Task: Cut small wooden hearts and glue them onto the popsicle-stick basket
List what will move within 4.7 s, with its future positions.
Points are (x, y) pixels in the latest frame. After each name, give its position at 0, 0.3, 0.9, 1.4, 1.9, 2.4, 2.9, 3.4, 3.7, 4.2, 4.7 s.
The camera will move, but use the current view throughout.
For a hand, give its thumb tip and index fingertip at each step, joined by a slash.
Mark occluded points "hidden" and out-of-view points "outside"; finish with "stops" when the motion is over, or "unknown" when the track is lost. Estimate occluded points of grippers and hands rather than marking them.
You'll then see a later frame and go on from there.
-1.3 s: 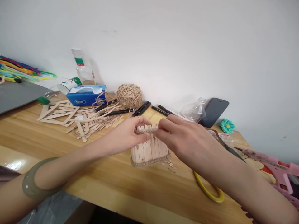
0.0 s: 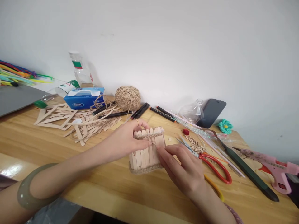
left hand: (149, 142)/(150, 134) (151, 140)/(149, 134) (152, 140)/(150, 134) (152, 141)/(149, 134) (152, 142)/(148, 134) (151, 142)/(147, 133) (149, 141)/(144, 134) stops
right hand: (163, 156)/(157, 149) (163, 157)/(157, 149) (165, 156)/(158, 149) (176, 150)/(172, 146) (182, 167)/(177, 171) (172, 164)/(169, 169) (172, 156)/(169, 160) (167, 156)/(161, 158) (167, 155)/(162, 156) (176, 159)/(173, 163) (171, 162)/(169, 168)

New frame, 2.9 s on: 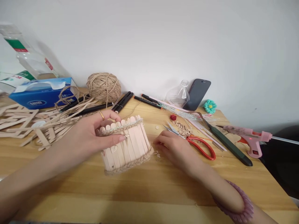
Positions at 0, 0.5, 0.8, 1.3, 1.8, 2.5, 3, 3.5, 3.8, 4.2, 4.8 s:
popsicle-stick basket with twine trim: (127, 144) (126, 145) (126, 145) (126, 145) (126, 145) (126, 145) (121, 139) (123, 138) stops
tiny wooden piece: hidden hidden hidden hidden hidden hidden hidden (154, 169) (154, 186) (153, 182) (150, 180)
left hand: (126, 134)/(121, 126) (126, 135)/(121, 127) (124, 135)/(120, 127) (123, 137)/(119, 128) (124, 137)/(120, 128) (122, 136)/(119, 126) (119, 136)/(119, 129) (141, 168)/(148, 164) (150, 180)/(151, 178) (146, 185)/(149, 190) (138, 187)/(144, 180)
right hand: (159, 144)/(156, 149) (154, 144)/(148, 148) (154, 144)/(149, 146) (163, 147)/(160, 151) (158, 151)/(157, 156) (155, 153)/(156, 159) (154, 152)/(154, 159) (156, 171)/(158, 175) (159, 196)/(162, 196) (153, 187)/(152, 184) (150, 180)/(148, 180)

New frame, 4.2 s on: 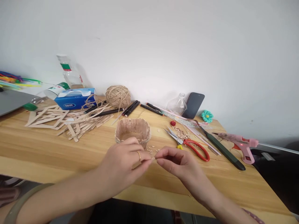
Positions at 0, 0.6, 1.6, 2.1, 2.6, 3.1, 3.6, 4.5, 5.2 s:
popsicle-stick basket with twine trim: (133, 133) (133, 133) (133, 133) (133, 133) (138, 143) (141, 147) (140, 145) stops
tiny wooden piece: (154, 158) (152, 156) (155, 154) (159, 150) (149, 145) (147, 142) (151, 144) (145, 149) (149, 135)
left hand: (150, 158)/(152, 163) (145, 158)/(149, 155) (152, 153)/(154, 159) (143, 144)/(146, 140) (136, 139)/(144, 139) (139, 141)/(149, 142) (137, 139)/(145, 140) (138, 136)/(142, 139) (139, 135)/(147, 124)
right hand: (155, 159)/(154, 161) (152, 156)/(151, 159) (157, 153)/(156, 158) (159, 148)/(158, 152) (153, 146)/(151, 150) (151, 142)/(150, 148) (155, 147)/(152, 148) (149, 147)/(148, 150) (154, 133)/(151, 135)

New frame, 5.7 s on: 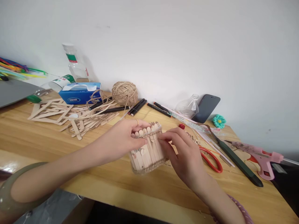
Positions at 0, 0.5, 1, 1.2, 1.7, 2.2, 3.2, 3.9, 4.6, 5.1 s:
popsicle-stick basket with twine trim: (148, 148) (149, 149) (149, 149) (148, 148) (149, 149) (148, 149) (143, 152) (145, 152) stops
tiny wooden piece: (157, 138) (159, 139) (156, 141) (155, 141) (156, 140) (156, 142) (147, 146) (152, 144) (153, 143) (150, 144)
left hand: (149, 140)/(158, 140) (148, 143)/(160, 138) (147, 143)/(160, 133) (147, 143)/(159, 132) (148, 143)/(155, 137) (151, 145)/(152, 148) (144, 149)/(145, 148) (145, 150)/(148, 147) (144, 149)/(143, 149) (144, 149)/(146, 148)
right hand: (163, 140)/(159, 140) (164, 139)/(161, 143) (160, 141)/(157, 146) (160, 141)/(158, 145) (161, 145)/(156, 142) (160, 146)/(156, 144) (154, 148)/(149, 150) (157, 144)/(156, 151) (158, 143)/(158, 151) (154, 143)/(154, 151)

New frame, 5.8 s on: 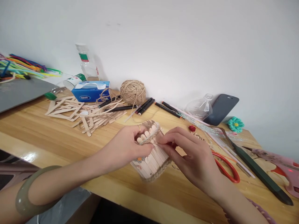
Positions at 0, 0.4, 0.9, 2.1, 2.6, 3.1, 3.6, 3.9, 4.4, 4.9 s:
tiny wooden piece: (156, 141) (155, 143) (157, 146) hidden hidden (160, 143) (158, 145) (157, 146) (155, 148) (154, 148)
left hand: (151, 147)/(154, 144) (152, 146)/(156, 144) (152, 146)/(154, 146) (154, 145)/(157, 146) (157, 144)/(156, 146) (158, 137)/(152, 147) (157, 134)/(148, 148) (157, 142)/(156, 145) (153, 143)/(153, 146) (152, 146)/(152, 148)
right hand: (162, 143)/(157, 144) (165, 149)/(155, 143) (164, 149)/(162, 146) (166, 158)/(157, 148) (168, 146)/(166, 147) (164, 143)/(163, 144) (193, 135)/(203, 149) (174, 136)/(171, 148) (159, 145)/(164, 150) (159, 145)/(163, 151)

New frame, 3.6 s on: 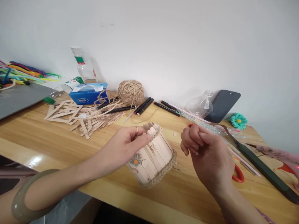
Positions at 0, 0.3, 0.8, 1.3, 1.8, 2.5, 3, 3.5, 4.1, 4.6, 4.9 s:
popsicle-stick basket with twine trim: (151, 156) (149, 156) (146, 156) stops
left hand: (153, 134)/(144, 149) (154, 143)/(153, 146) (150, 144)/(150, 148) (149, 148)/(149, 149) (149, 147)/(151, 147) (149, 146)/(146, 150) (150, 148)/(150, 148) (149, 148)/(148, 149) (152, 140)/(149, 147) (150, 151)/(152, 149) (147, 153)/(152, 148)
right hand: (191, 135)/(201, 149) (171, 136)/(169, 149) (156, 146)/(161, 151) (156, 146)/(160, 152) (156, 147)/(160, 149) (154, 147)/(162, 149) (155, 147)/(161, 149) (154, 148)/(161, 150) (161, 149)/(160, 150) (157, 150)/(159, 155) (156, 150)/(159, 155)

